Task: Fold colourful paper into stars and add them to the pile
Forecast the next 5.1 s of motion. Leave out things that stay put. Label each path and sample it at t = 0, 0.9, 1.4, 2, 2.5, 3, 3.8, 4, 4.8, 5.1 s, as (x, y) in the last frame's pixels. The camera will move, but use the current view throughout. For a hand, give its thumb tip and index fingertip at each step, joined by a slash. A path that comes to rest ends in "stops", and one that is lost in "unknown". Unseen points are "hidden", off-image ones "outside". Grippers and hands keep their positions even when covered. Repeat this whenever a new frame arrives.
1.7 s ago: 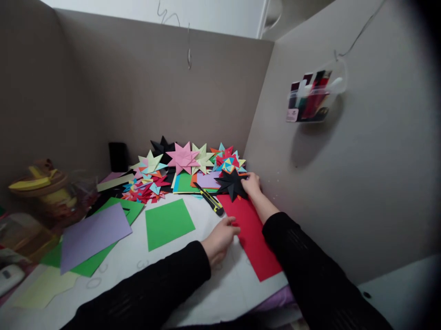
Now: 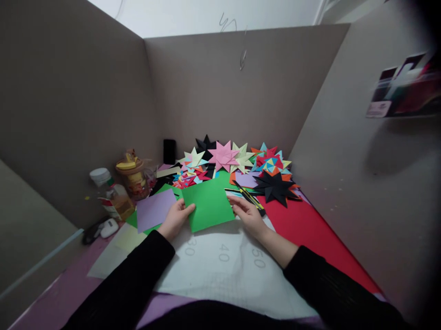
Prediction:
green square of paper: (209, 204) (213, 209) (218, 202) (217, 203) (215, 206) (214, 207) (214, 206) (214, 208) stops
left hand: (198, 206)/(197, 201) (205, 216)/(207, 207) (204, 214)/(204, 214) (202, 214)/(202, 214) (200, 207)/(192, 217) (200, 207)/(191, 218) (198, 207)/(193, 214) (196, 206)/(194, 209) (196, 206)/(187, 211) (196, 206)/(188, 206)
right hand: (232, 208)/(226, 200) (232, 203)/(231, 208) (235, 203)/(234, 207) (233, 206)/(231, 205) (230, 205)/(239, 212) (233, 202)/(239, 209) (232, 203)/(237, 204) stops

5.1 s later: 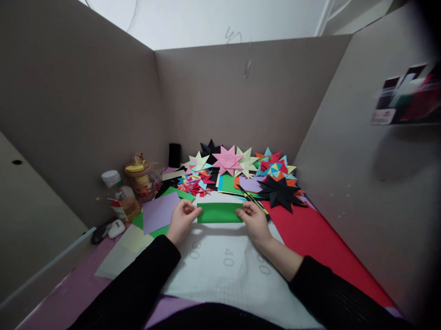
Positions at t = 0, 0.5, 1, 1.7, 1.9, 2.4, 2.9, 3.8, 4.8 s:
green square of paper: (220, 214) (219, 213) (219, 213) (220, 212) (220, 213) (218, 213) (213, 215) stops
left hand: (201, 208)/(194, 208) (201, 208)/(197, 205) (201, 209)/(197, 205) (202, 209)/(197, 205) (202, 209)/(197, 206) (202, 209)/(197, 207) (199, 213)/(191, 213) (205, 217)/(209, 216) (199, 220)/(206, 217)
right hand: (237, 209)/(241, 209) (235, 210)/(241, 210) (236, 210)/(242, 209) (236, 210)/(241, 208) (236, 210)/(242, 209) (235, 210)/(239, 213) (229, 210)/(235, 214) (222, 214)/(217, 216) (209, 240)/(201, 235)

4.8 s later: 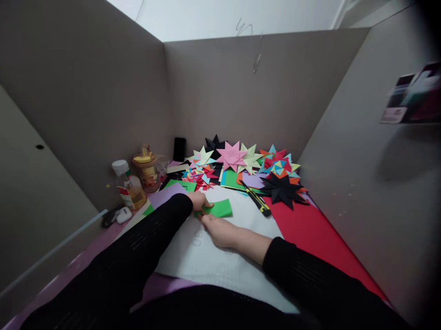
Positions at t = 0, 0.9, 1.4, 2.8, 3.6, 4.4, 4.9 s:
green square of paper: (215, 210) (215, 209) (211, 209) (218, 199) (218, 206) (212, 210) (212, 209)
left hand: (201, 211)/(209, 209) (199, 219)/(216, 201) (196, 217)/(205, 198) (204, 192)/(204, 183) (203, 199)/(207, 195) (206, 234)/(214, 229) (209, 233)/(215, 231)
right hand: (211, 230)/(203, 224) (209, 237)/(200, 223) (239, 227)/(232, 220) (236, 210)/(233, 209) (226, 219)/(218, 219) (229, 222)/(223, 224) (228, 214)/(228, 215)

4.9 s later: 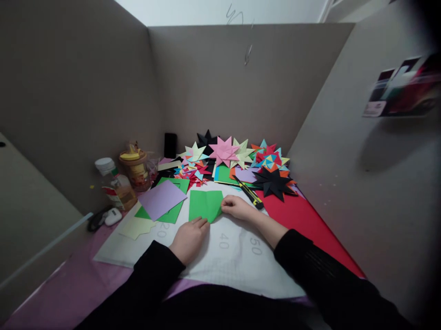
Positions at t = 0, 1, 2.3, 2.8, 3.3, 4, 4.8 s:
left hand: (204, 231)/(209, 227) (204, 230)/(210, 229) (209, 234)/(212, 234) (209, 235)/(216, 230) (215, 242)/(218, 225) (214, 241)/(218, 228) (210, 231)/(214, 230)
right hand: (222, 210)/(222, 211) (213, 204)/(213, 205) (213, 204)/(213, 205) (211, 205)/(213, 204) (217, 203)/(212, 199) (231, 213)/(223, 206) (218, 221)/(210, 212)

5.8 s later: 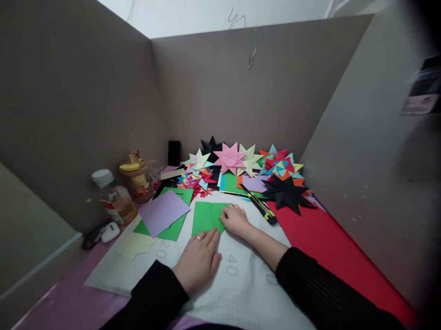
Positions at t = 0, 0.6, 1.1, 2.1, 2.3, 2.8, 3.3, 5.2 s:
left hand: (218, 255)/(221, 234) (219, 255)/(222, 236) (219, 256)/(223, 237) (219, 255)/(222, 239) (219, 255)/(223, 239) (214, 260)/(218, 244) (194, 235)/(200, 232) (208, 220)/(203, 220)
right hand: (222, 215)/(223, 219) (218, 217)/(222, 221) (219, 217)/(222, 221) (238, 230)/(229, 224) (242, 225)/(236, 221) (230, 242)/(218, 230) (229, 244)/(216, 235) (223, 256)/(209, 252)

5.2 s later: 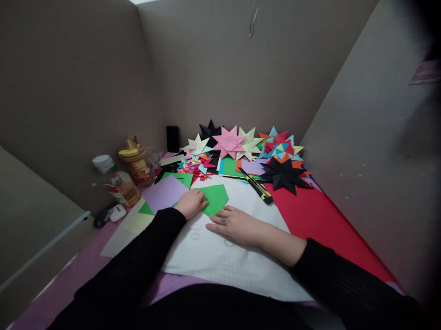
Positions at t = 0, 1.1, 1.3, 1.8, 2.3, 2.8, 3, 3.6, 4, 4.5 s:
green square of paper: (212, 199) (209, 200) (209, 201) (210, 197) (222, 199) (225, 211) (225, 211) (219, 210) (221, 208) (219, 205)
left hand: (207, 202)/(203, 202) (199, 218)/(201, 206) (200, 219)/(202, 207) (216, 215)/(216, 199) (213, 197)/(214, 195) (210, 204)/(210, 200) (205, 198)/(205, 197) (200, 188)/(200, 184) (212, 203)/(214, 198) (213, 204)/(215, 201)
right hand: (221, 230)/(207, 228) (224, 228)/(210, 224) (229, 218)/(219, 219) (229, 213)/(217, 206) (232, 200)/(225, 192) (230, 207)/(223, 199) (228, 209)/(221, 201) (236, 209)/(223, 198) (222, 208)/(221, 196) (227, 206)/(223, 205)

